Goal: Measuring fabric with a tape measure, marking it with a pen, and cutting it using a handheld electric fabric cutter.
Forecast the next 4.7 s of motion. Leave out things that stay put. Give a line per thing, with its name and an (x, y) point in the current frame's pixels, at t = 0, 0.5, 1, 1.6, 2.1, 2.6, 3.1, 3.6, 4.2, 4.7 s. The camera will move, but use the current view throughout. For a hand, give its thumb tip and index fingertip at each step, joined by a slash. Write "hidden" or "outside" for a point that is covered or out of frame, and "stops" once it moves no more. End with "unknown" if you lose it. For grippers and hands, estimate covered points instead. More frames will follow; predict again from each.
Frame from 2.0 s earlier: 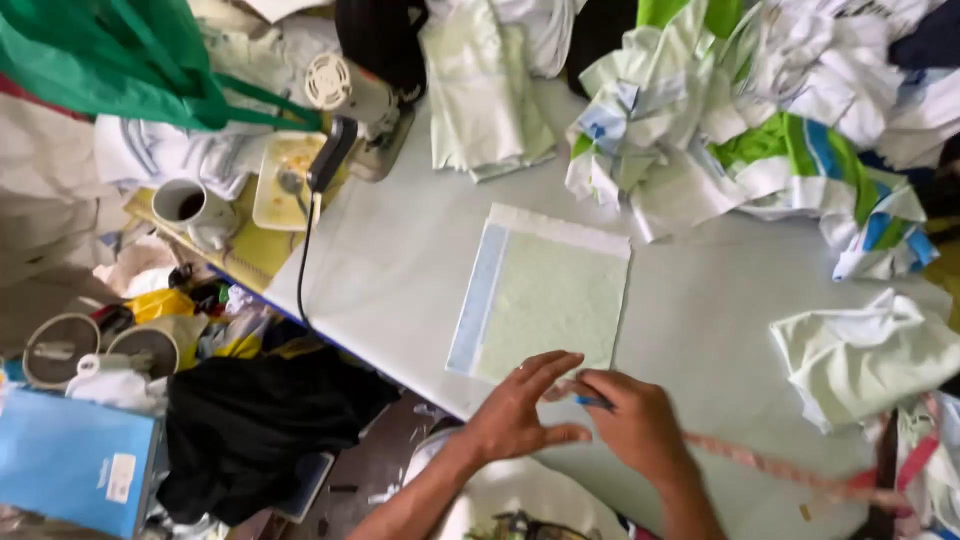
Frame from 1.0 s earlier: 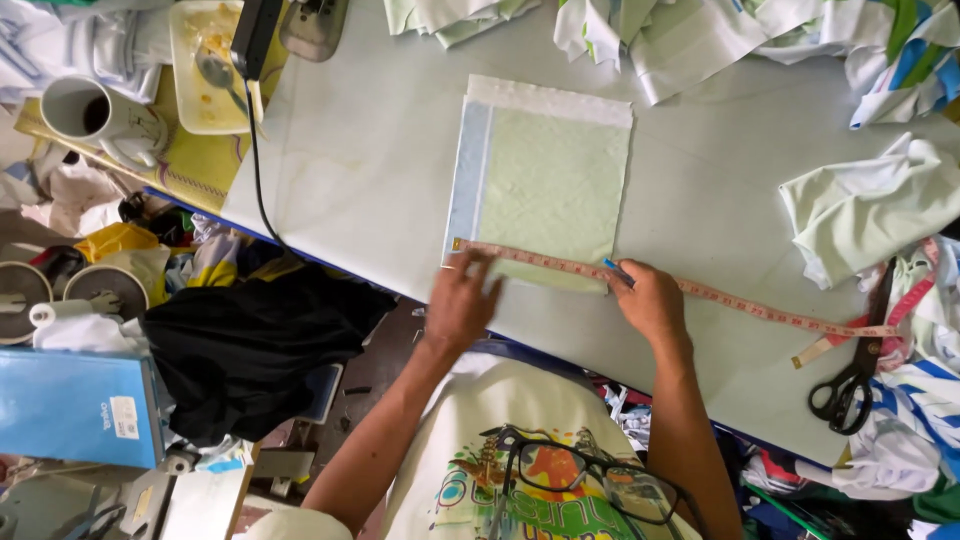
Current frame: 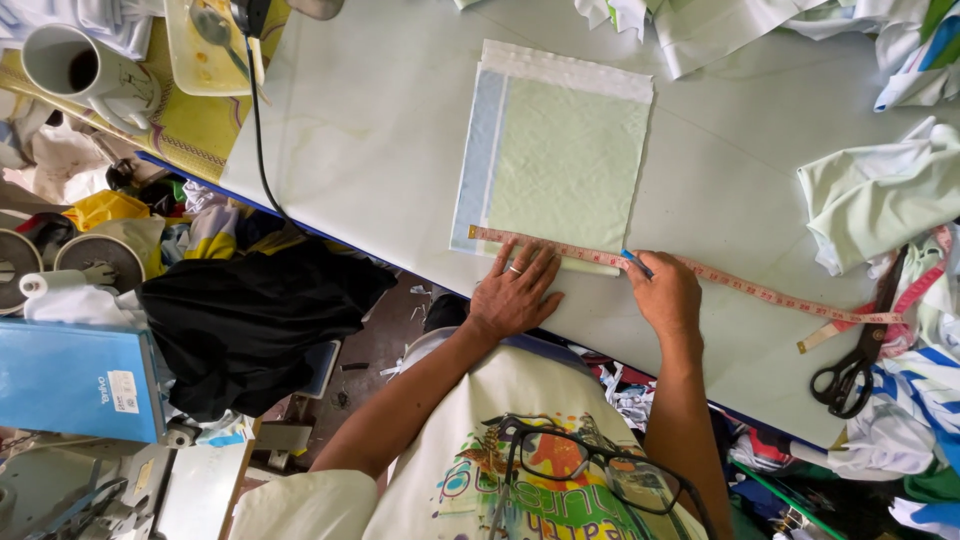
pink tape measure: (720, 278) (722, 277) (722, 277) (721, 277) (722, 276) (745, 280) (729, 276) (727, 277) (726, 278) (733, 279)
blue pen: (636, 262) (634, 264) (636, 265) (635, 266) (634, 265) (659, 253) (650, 306) (638, 314) (643, 316) (653, 281)
left hand: (561, 292)/(558, 261) (561, 291)/(560, 258) (560, 291)/(561, 261) (561, 291)/(561, 261) (561, 289)/(563, 259) (560, 285)/(568, 255) (565, 306)/(580, 265) (567, 308)/(578, 266) (568, 309)/(579, 266) (566, 290)/(578, 255)
right hand: (629, 264)/(632, 255) (627, 266)/(631, 259) (631, 267)/(634, 259) (629, 267)/(633, 260) (630, 265)/(633, 258) (658, 261)/(663, 252) (642, 293)/(643, 290) (623, 300)/(628, 292) (632, 300)/(633, 295) (651, 272)/(653, 267)

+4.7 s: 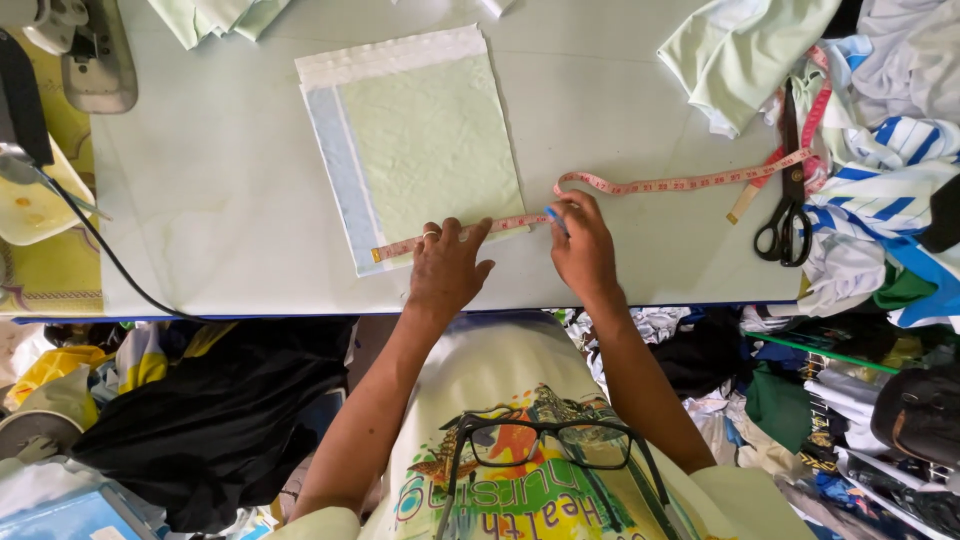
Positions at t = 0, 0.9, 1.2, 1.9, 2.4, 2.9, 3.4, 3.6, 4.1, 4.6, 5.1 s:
pink tape measure: (630, 187) (631, 186) (630, 186) (631, 186) (630, 185) (630, 184) (616, 218) (618, 218) (620, 222) stops
blue pen: (558, 222) (561, 254) (555, 254) (562, 250) (557, 253) (543, 218) (551, 256) (545, 242) stops
left hand: (487, 265)/(484, 226) (500, 285)/(511, 237) (501, 286)/(511, 234) (504, 293)/(515, 231) (506, 292)/(514, 231) (476, 241)/(473, 228) (449, 153)/(445, 134) (459, 148)/(449, 124) (457, 151)/(434, 129) (459, 156)/(433, 122) (459, 156)/(436, 121)
right hand: (552, 214)/(552, 210) (543, 242)/(541, 239) (539, 242)/(535, 239) (548, 240)/(543, 239) (537, 246)/(535, 249) (558, 225)/(553, 214) (540, 260)/(538, 253) (532, 249)/(533, 248) stops

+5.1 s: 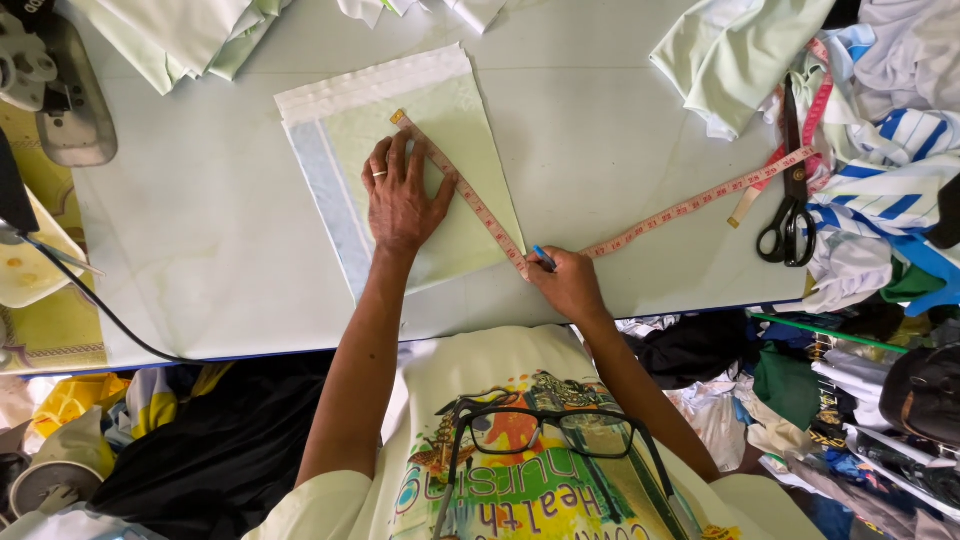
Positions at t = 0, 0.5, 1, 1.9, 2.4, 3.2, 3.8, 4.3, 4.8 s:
blue pen: (545, 258) (545, 258) (548, 257) (546, 256) (546, 256) (548, 256) (512, 190) (502, 195) (456, 144)
left hand: (451, 176)/(424, 143) (451, 175)/(423, 145) (451, 176)/(422, 146) (446, 178)/(418, 146) (447, 176)/(421, 145) (468, 197)/(420, 144) stops
right hand: (531, 269)/(530, 266) (532, 269)/(530, 266) (532, 269)/(533, 265) (532, 270)/(534, 267) (531, 269)/(533, 267) (531, 265)/(535, 264) (486, 181)/(483, 177) (479, 189)/(474, 185) (432, 141)/(429, 138)

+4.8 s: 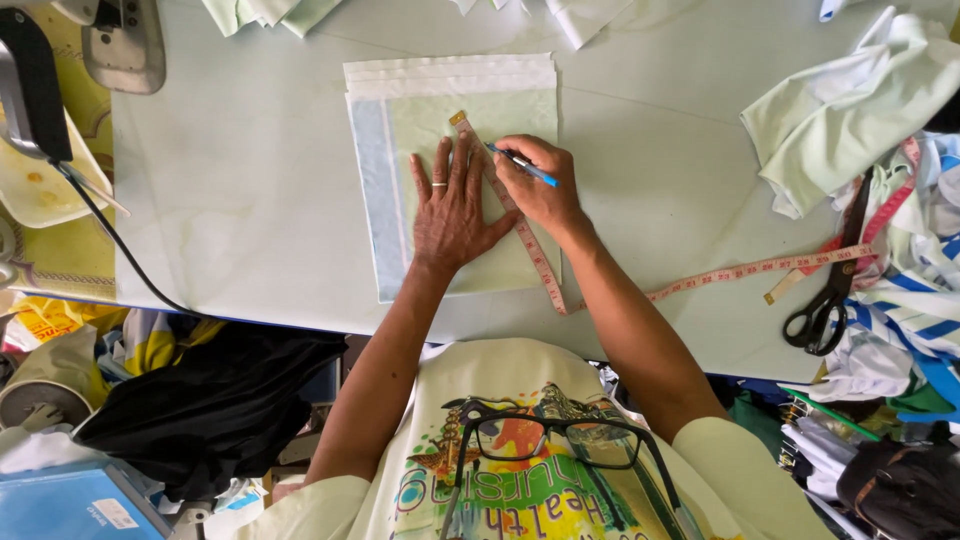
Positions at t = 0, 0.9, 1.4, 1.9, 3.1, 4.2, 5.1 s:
pink tape measure: (670, 288) (680, 279) (680, 278) (681, 277) (581, 325) (567, 325) (569, 324)
blue pen: (523, 165) (514, 116) (510, 110) (507, 112) (439, 366) (430, 374) (425, 371)
left hand: (520, 216)/(480, 148) (524, 209)/(478, 148) (525, 211)/(476, 143) (513, 194)/(474, 149) (386, 222)/(386, 204) (378, 216)/(374, 193) (379, 213)/(373, 190)
right hand: (499, 156)/(497, 152) (489, 114)/(481, 116) (481, 104)/(475, 105) (483, 106)/(474, 107) (403, 382)/(401, 379) stops

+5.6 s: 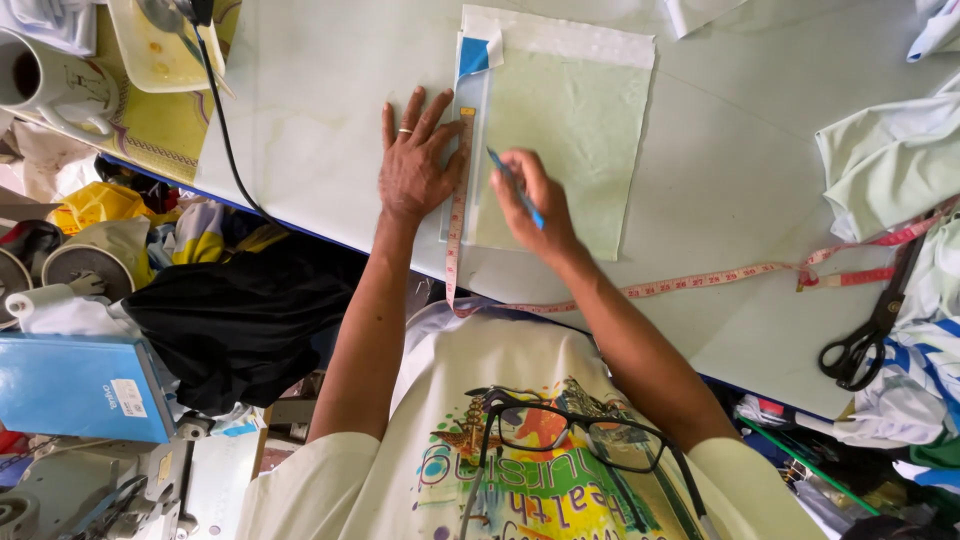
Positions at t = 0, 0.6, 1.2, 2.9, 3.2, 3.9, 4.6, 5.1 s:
pink tape measure: (638, 291) (668, 281) (667, 279) (608, 274) (891, 274) (841, 245) stops
blue pen: (516, 189) (511, 128) (510, 128) (655, 301) outside (812, 259) stops
electric fabric cutter: (198, 9) (198, 9) (198, 9) hidden outside (579, 233) (633, 352) (633, 328)
right hand: (494, 176)/(499, 169) (489, 121)/(489, 111) (490, 119)/(488, 110) (651, 305)/(642, 287) outside (537, 331)/(577, 276) (621, 373)/(642, 367) (615, 356)/(645, 339)

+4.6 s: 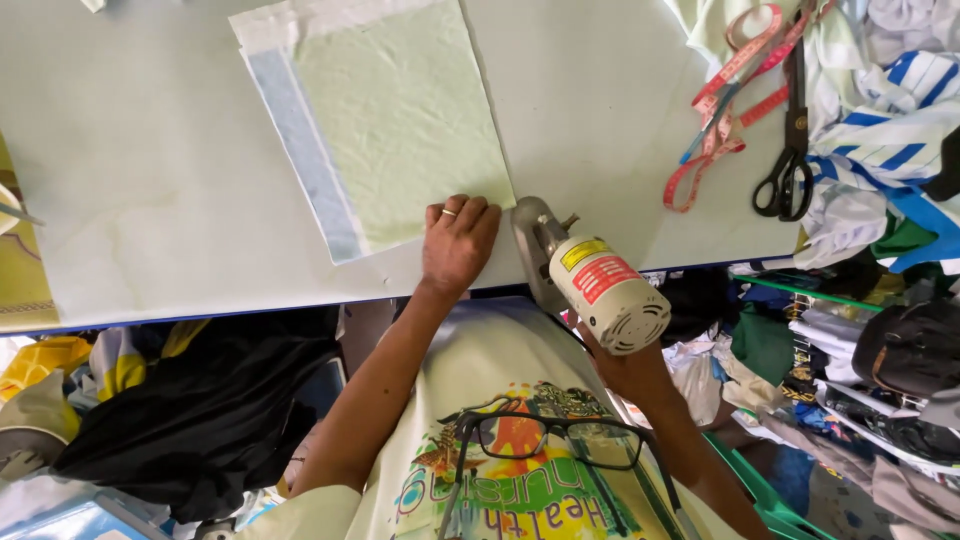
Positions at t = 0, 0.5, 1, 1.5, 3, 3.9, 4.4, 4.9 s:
electric fabric cutter: (593, 282) (578, 263) (575, 260) (572, 249) (556, 188) (507, 111) (467, 61) (440, 24)
left hand: (492, 211)/(493, 217) (494, 213)/(503, 213) (492, 211)/(503, 212) (491, 211)/(502, 210) (492, 216)/(499, 210) (446, 203)/(427, 173) stops
right hand: (568, 321)/(587, 306) (554, 309)/(575, 280) (553, 290)/(570, 314) (550, 281)/(564, 319) (539, 236)/(554, 263) (495, 156)/(523, 174) (469, 121)/(487, 121) (447, 96)/(466, 98)

